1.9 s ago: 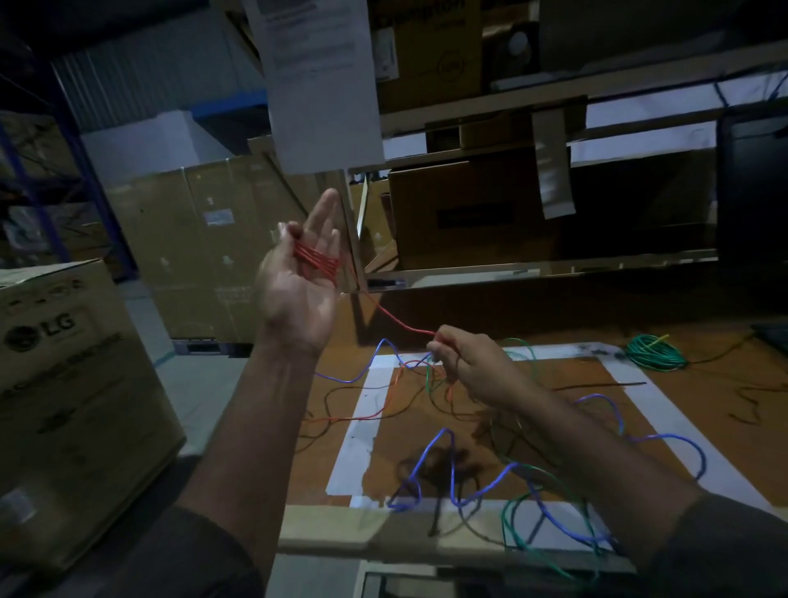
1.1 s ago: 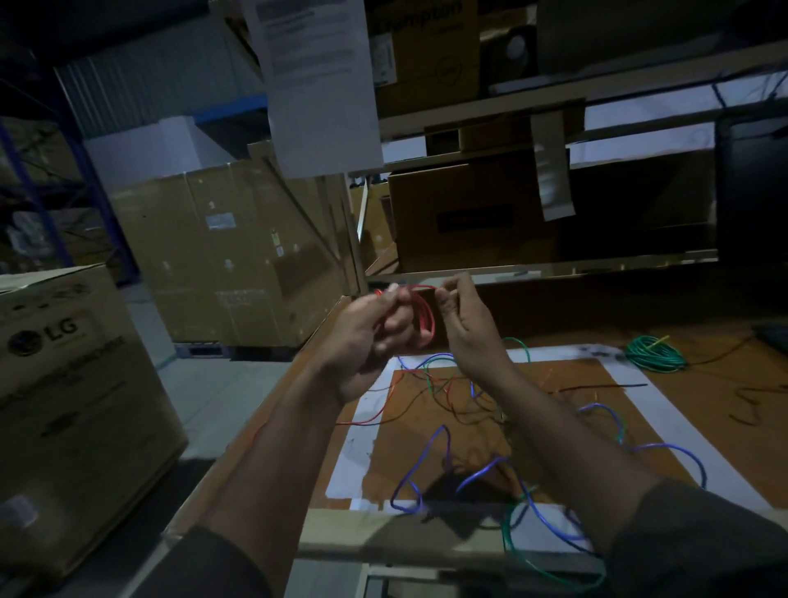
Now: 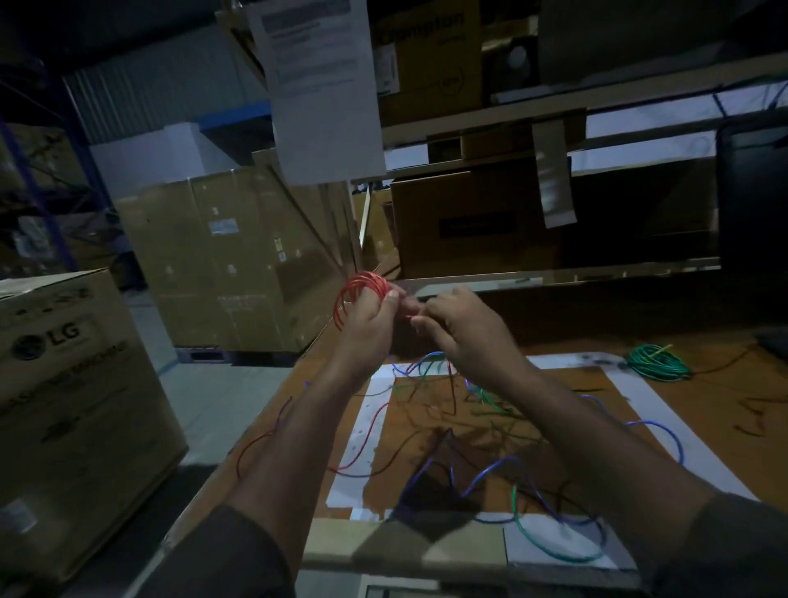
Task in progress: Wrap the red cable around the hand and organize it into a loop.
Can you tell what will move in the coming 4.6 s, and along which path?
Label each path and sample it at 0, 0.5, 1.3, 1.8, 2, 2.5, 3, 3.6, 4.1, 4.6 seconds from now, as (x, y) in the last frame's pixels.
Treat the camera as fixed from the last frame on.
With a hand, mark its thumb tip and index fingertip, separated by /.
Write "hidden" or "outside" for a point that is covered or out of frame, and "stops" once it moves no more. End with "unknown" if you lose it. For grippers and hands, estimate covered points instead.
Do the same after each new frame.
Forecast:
red cable: (362, 293) (399, 292) (326, 304) (368, 312) (380, 308) (342, 274) (301, 256) (277, 272) (339, 276) (297, 277)
loose green cable: (495, 407) (495, 407) (495, 407) (495, 407) (495, 407) (495, 407) (495, 407) (488, 349) (461, 399) (461, 399)
left hand: (396, 288)/(412, 294) (373, 265)/(397, 278) (302, 267)/(316, 261) (391, 302)/(404, 330) (399, 304)/(408, 324) (315, 247)/(321, 241) (270, 213)/(290, 204) (247, 237)/(261, 236) (327, 251)/(345, 259) (287, 252)/(303, 255)
right hand: (416, 316)/(421, 322) (424, 305)/(427, 311) (418, 353)/(429, 370) (430, 303)/(427, 314) (427, 297)/(423, 308) (435, 353)/(428, 350) (432, 372)/(446, 306) (518, 322)/(517, 341) (434, 357)/(411, 344) (434, 382)/(426, 392)

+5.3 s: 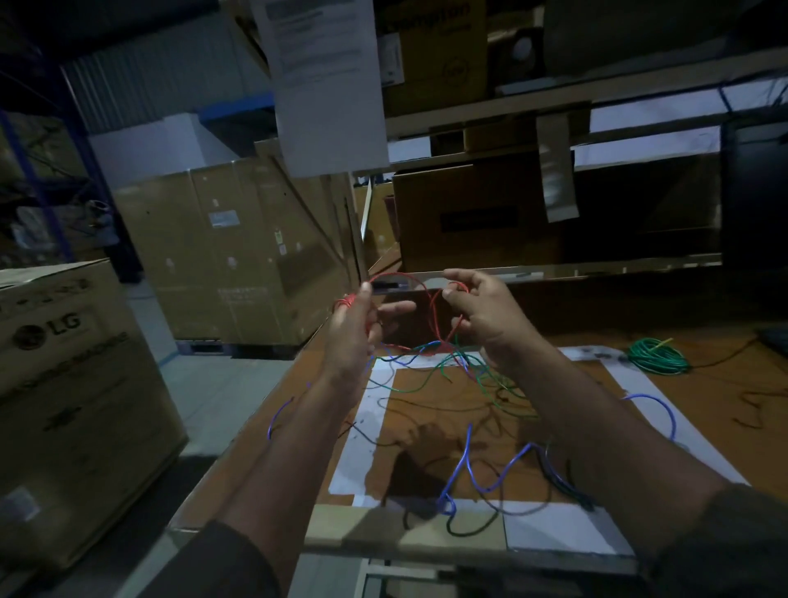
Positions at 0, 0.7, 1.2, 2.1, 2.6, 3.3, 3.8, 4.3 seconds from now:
red cable: (359, 302) (381, 299) (373, 313) (301, 258) (277, 222) (325, 227) (342, 193) (389, 242)
loose green cable: (462, 376) (462, 376) (462, 376) (462, 376) (462, 376) (469, 385) (425, 359) (415, 402)
left hand: (369, 286)/(391, 303) (406, 285)/(409, 285) (423, 330)/(409, 327) (331, 237)/(343, 243) (305, 206)/(302, 215) (355, 216)/(371, 229) (365, 177)/(384, 187) (392, 207)/(408, 236)
right hand: (445, 287)/(442, 273) (399, 356)/(402, 337) (459, 286)/(453, 296) (543, 261)/(529, 280) (552, 301)/(549, 301) (423, 320)/(424, 337) (416, 372)/(422, 377) (422, 325)/(423, 337)

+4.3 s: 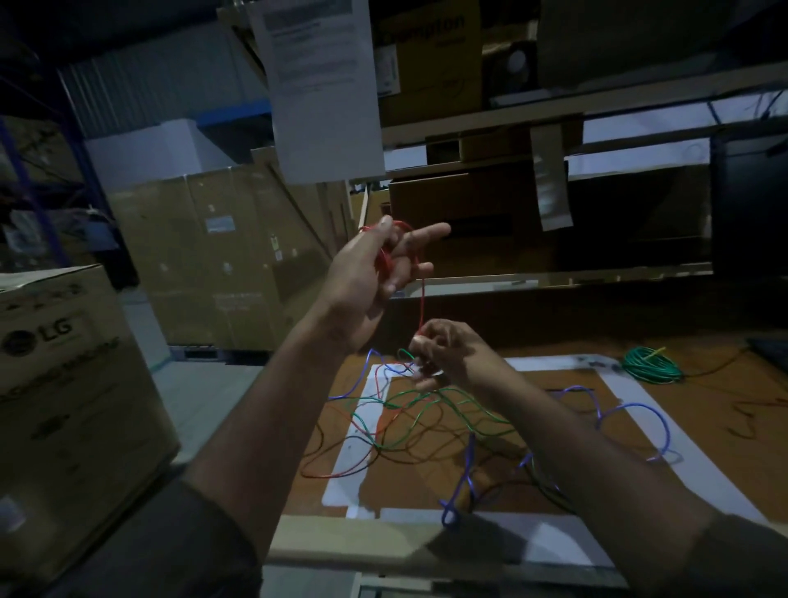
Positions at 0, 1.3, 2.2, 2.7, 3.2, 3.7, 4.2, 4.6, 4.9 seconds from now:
red cable: (384, 250) (330, 296) (360, 279) (300, 235) (341, 323) (354, 305) (376, 312) (302, 246) (305, 266)
left hand: (387, 216)/(402, 245) (313, 261)/(329, 260) (363, 261)/(374, 283) (282, 201)/(298, 219) (319, 291)/(315, 296) (388, 301)/(413, 318) (396, 296)/(401, 322) (264, 192)/(275, 203) (274, 209)/(283, 223)
right hand: (416, 333)/(418, 345) (411, 382)/(418, 389) (438, 348)/(443, 359) (440, 339)/(447, 352) (480, 331)/(462, 325) (438, 371)/(421, 367) (434, 371)/(435, 358) (449, 381)/(462, 381) (443, 359)/(447, 353)

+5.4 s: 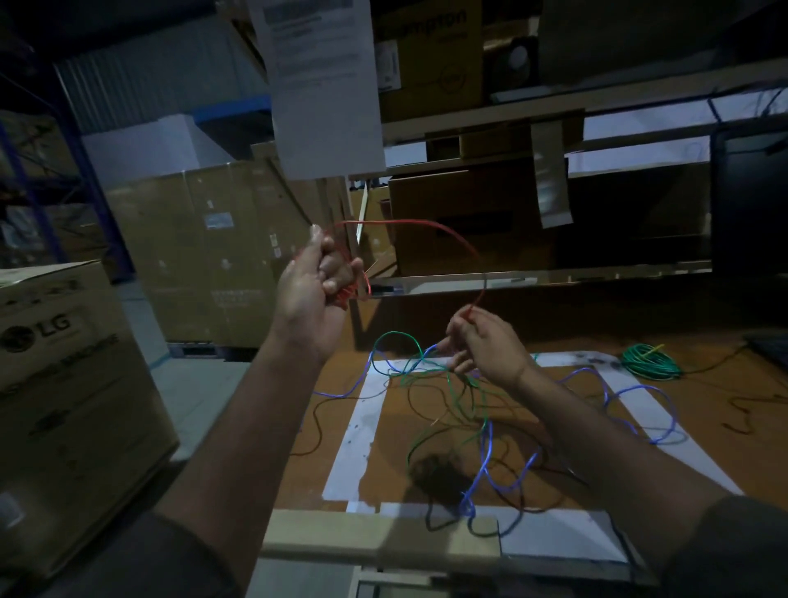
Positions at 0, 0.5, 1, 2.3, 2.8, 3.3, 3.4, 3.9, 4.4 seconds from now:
red cable: (346, 281) (401, 335) (378, 360) (373, 346) (357, 332) (376, 314) (391, 320) (300, 296) (350, 309)
loose green cable: (446, 404) (463, 384) (432, 413) (426, 427) stops
left hand: (320, 227)/(332, 244) (455, 340)/(448, 336) (411, 377)/(407, 379) (376, 322)/(383, 333) (337, 297)/(343, 299) (395, 311)/(415, 330) (409, 313)/(428, 336) (278, 255)/(286, 240) (378, 300)/(384, 324)
right hand: (458, 317)/(450, 332) (465, 269)/(451, 285) (557, 199)/(538, 206) (439, 302)/(437, 328) (451, 329)/(457, 336) (441, 300)/(433, 295) (441, 278)/(437, 282) (425, 324)/(428, 328) (425, 286)/(423, 283)

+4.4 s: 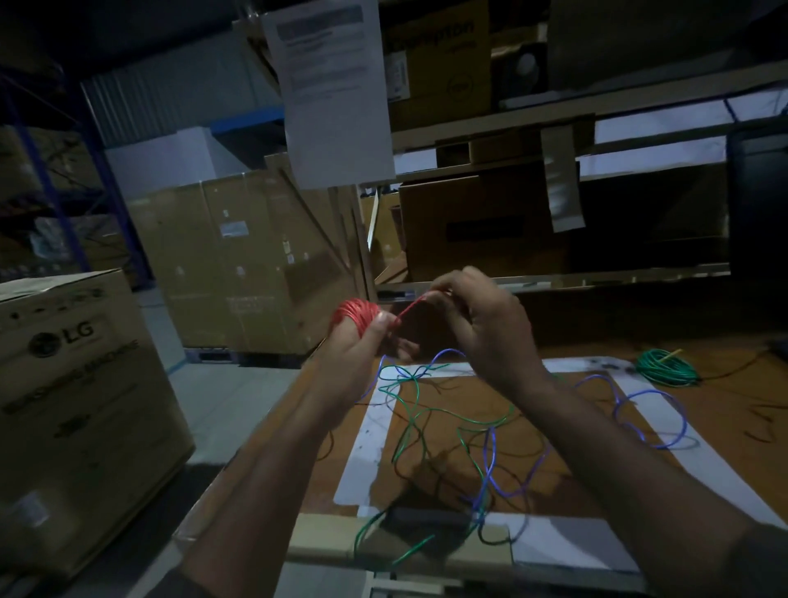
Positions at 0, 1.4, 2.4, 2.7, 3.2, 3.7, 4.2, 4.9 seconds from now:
red cable: (359, 316) (375, 337) (360, 350) (364, 342) (387, 340) (415, 345) (437, 351) (465, 349)
left hand: (387, 307)/(394, 330) (388, 331)/(399, 352) (335, 304)/(352, 304) (351, 302)/(378, 304) (412, 330)/(421, 358) (394, 314)/(415, 350) (420, 314)/(433, 338) (462, 316)/(461, 331)
right hand: (433, 293)/(432, 289) (457, 345)/(440, 311) (428, 384)/(409, 357) (415, 381)/(419, 382) (413, 342)/(419, 321) (432, 331)/(411, 332) (440, 325)/(430, 320) (478, 304)/(456, 323)

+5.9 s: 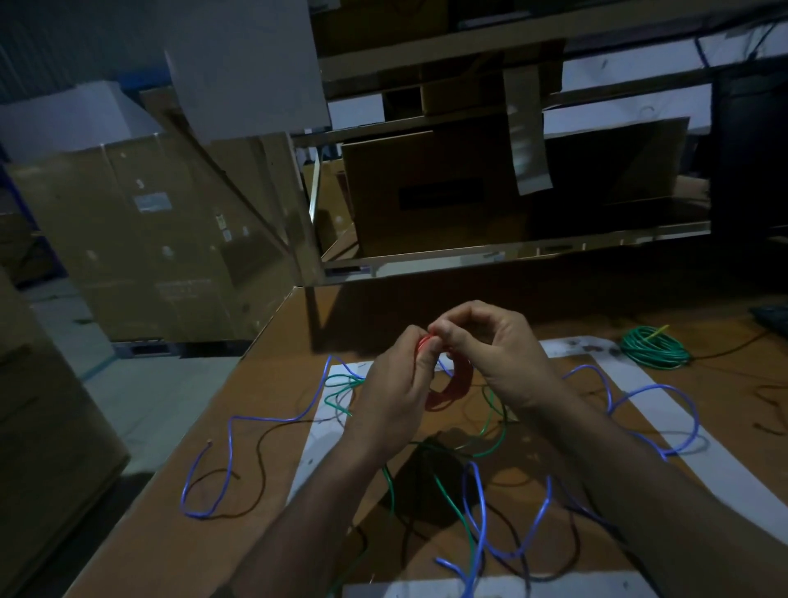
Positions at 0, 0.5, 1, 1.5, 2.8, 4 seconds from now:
red cable: (443, 371) (448, 378) (452, 382) (429, 360) (432, 353) (441, 349)
left hand: (437, 333)/(444, 349) (447, 358)/(445, 349) (445, 360)/(447, 331) (411, 339)/(417, 330) (426, 340)/(423, 321) (410, 321)/(438, 342)
right hand: (439, 323)/(433, 323) (451, 314)/(449, 317) (449, 319)/(441, 334) (442, 313)/(429, 323) (448, 335)/(441, 320) (461, 311)/(440, 311)

